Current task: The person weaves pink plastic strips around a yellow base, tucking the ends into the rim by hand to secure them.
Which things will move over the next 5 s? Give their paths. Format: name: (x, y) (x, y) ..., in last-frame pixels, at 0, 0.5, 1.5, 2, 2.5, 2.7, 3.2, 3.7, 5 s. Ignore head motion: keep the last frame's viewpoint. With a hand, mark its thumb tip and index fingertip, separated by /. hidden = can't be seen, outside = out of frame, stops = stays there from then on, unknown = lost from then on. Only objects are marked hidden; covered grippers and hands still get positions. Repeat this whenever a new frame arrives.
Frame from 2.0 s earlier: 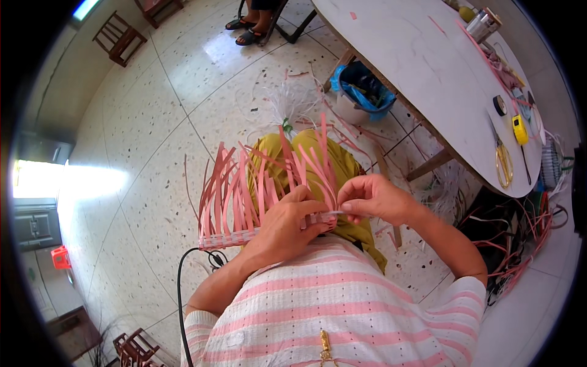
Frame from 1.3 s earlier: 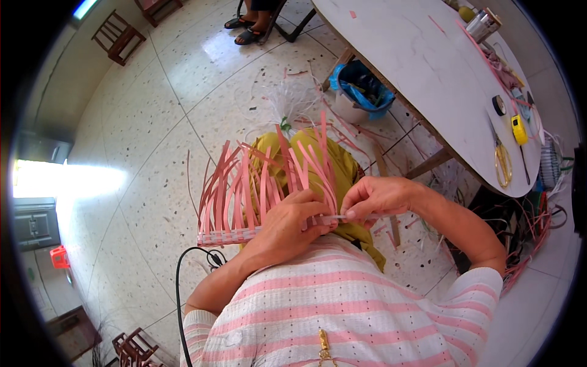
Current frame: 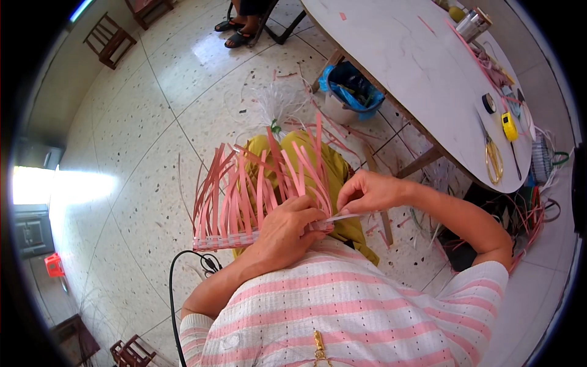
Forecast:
pink woven plastic-strip basket: (260, 215) (261, 214) (260, 208) (257, 205) (259, 210) (257, 208) (250, 195) (249, 202) (256, 214)
left hand: (320, 237)/(324, 218) (321, 240)/(327, 220) (310, 226)/(311, 209) (295, 228)/(298, 212) (302, 236)/(303, 221) (294, 229)/(294, 213) (273, 202)/(268, 186) (277, 210)/(268, 192) (310, 232)/(310, 212)
right hand: (345, 218)/(343, 220) (343, 208)/(336, 202) (330, 213)/(321, 209) (322, 210)/(314, 206) (333, 215)/(338, 216) (333, 224)/(334, 232) (298, 223)/(301, 175) (288, 216)/(293, 192) (320, 208)/(315, 202)

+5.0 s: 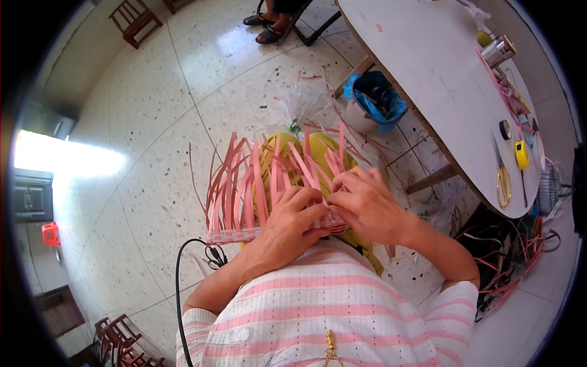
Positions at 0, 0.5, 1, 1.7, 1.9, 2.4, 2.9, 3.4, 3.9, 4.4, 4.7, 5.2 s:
pink woven plastic-strip basket: (273, 209) (274, 211) (275, 210) (276, 209) (276, 210) (277, 208) (282, 208) (284, 203) (287, 204) (284, 200) (279, 197) (267, 186)
left hand: (325, 233)/(328, 213) (327, 232)/(331, 209) (327, 231)/(329, 211) (327, 239)/(334, 220) (327, 239)/(334, 219) (327, 236)/(333, 217) (330, 237)/(334, 219) (342, 231)/(348, 208) (339, 235)/(340, 216) (339, 232)/(341, 211) (332, 229)/(331, 207) (284, 189)/(279, 170)
right hand: (338, 210)/(333, 204) (332, 204)/(336, 204) (347, 205)/(345, 197) (345, 199)/(336, 196) (343, 195)/(336, 193) (381, 217)/(384, 221) (346, 210)/(345, 218) (348, 205)/(347, 214) (354, 212)/(344, 208) (351, 211)/(343, 207) (349, 207)/(346, 196) (320, 205)/(320, 176)

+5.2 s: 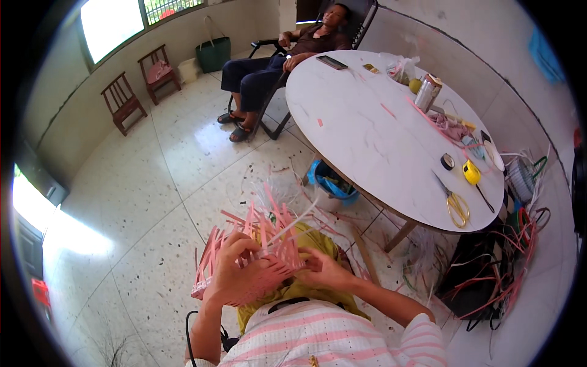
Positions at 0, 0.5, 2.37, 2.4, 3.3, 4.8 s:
pink woven plastic-strip basket: (253, 266) (263, 233) (279, 263) stops
left hand: (265, 265)/(259, 252) (239, 254)/(220, 241) (257, 277)/(243, 270) (258, 279)/(243, 271) (266, 285)/(256, 265) (274, 283)/(265, 274)
right hand: (299, 277)/(296, 255) (305, 236)/(306, 203) (317, 267)/(319, 250) (318, 268)/(319, 250) (320, 281)/(319, 263) (311, 273)/(316, 260)

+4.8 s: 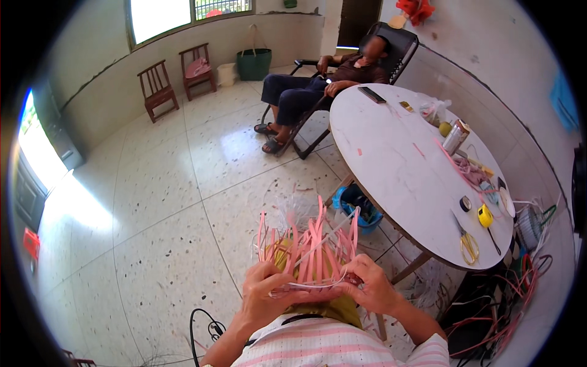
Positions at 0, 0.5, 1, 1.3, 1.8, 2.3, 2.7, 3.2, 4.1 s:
left hand: (298, 292)/(293, 282) (302, 287)/(291, 277) (303, 282)/(290, 273) (302, 281)/(290, 271) (288, 294)/(290, 266) (284, 296)/(289, 267) (291, 295)/(294, 266) (294, 303)/(303, 274) (292, 300)/(297, 282)
right hand: (335, 287)/(343, 276) (332, 286)/(345, 276) (329, 283)/(344, 271) (345, 284)/(349, 271) (347, 276)/(349, 261) (327, 270)/(314, 264) (324, 273)/(307, 268) (326, 278)/(309, 274) (319, 284)/(310, 281)

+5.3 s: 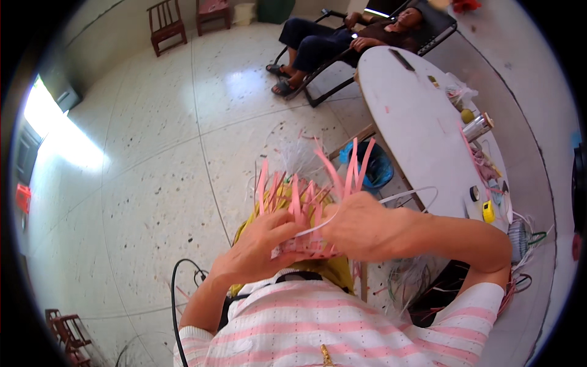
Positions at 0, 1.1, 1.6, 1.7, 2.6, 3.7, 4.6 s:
left hand: (300, 257)/(306, 231) (293, 259)/(302, 232) (290, 253)/(300, 230) (289, 251)/(299, 227) (304, 252)/(305, 231) (299, 238)/(290, 226) (297, 244)/(293, 227)
right hand: (335, 237)/(335, 232) (338, 242)/(340, 250) (347, 239)/(335, 237) (346, 235)/(338, 233) (348, 237)/(343, 242) (341, 231)/(339, 223) (352, 224)/(350, 218)

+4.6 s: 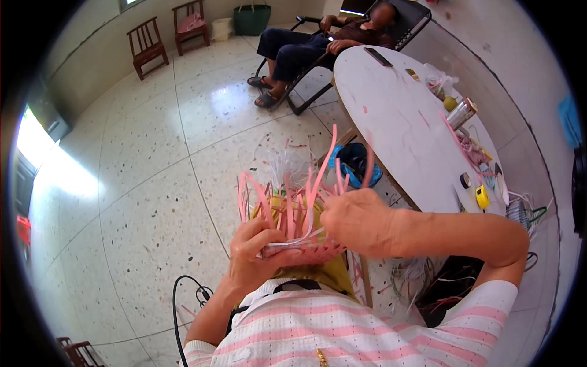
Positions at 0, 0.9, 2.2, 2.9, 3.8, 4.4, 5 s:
pink woven plastic-strip basket: (301, 237) (305, 233) (289, 238) (281, 240) (284, 241) (298, 243) (276, 236)
left hand: (288, 252)/(281, 237) (284, 252)/(282, 237) (293, 255)/(277, 237) (290, 263)/(286, 232) (290, 266)/(274, 245) (300, 272)/(285, 252) (294, 270)/(280, 255)
right hand: (338, 228)/(337, 222) (364, 239)/(360, 227) (321, 253)/(321, 240) (301, 248)/(292, 234) (296, 241)/(289, 237) (301, 229)/(294, 228) (295, 254)/(298, 251)

